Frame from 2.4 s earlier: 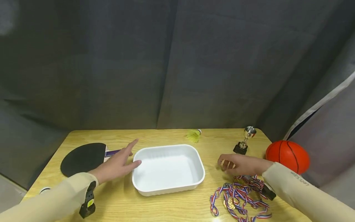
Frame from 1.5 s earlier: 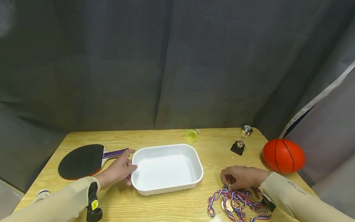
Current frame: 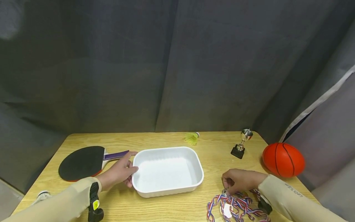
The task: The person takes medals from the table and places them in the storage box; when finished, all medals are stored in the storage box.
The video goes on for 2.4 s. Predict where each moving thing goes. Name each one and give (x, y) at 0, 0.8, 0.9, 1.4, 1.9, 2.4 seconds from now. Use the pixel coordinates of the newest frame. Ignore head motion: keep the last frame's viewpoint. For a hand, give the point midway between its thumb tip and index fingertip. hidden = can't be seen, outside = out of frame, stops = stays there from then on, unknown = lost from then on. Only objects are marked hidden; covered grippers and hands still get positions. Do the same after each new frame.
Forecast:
silver medal with striped ribbon: (225, 192) (224, 188) (223, 185) (224, 171) (224, 157) (226, 140)
right hand: (230, 190) (229, 186) (229, 183) (228, 168) (228, 154) (229, 137)

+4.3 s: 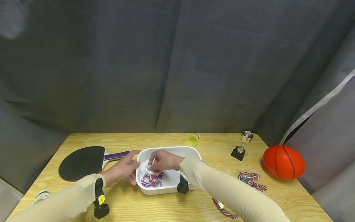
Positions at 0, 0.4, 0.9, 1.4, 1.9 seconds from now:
right hand: (156, 166) (155, 170) (154, 171) (154, 167) (179, 154)

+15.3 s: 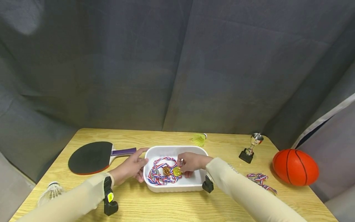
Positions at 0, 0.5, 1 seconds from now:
right hand: (186, 168) (186, 166) (198, 158)

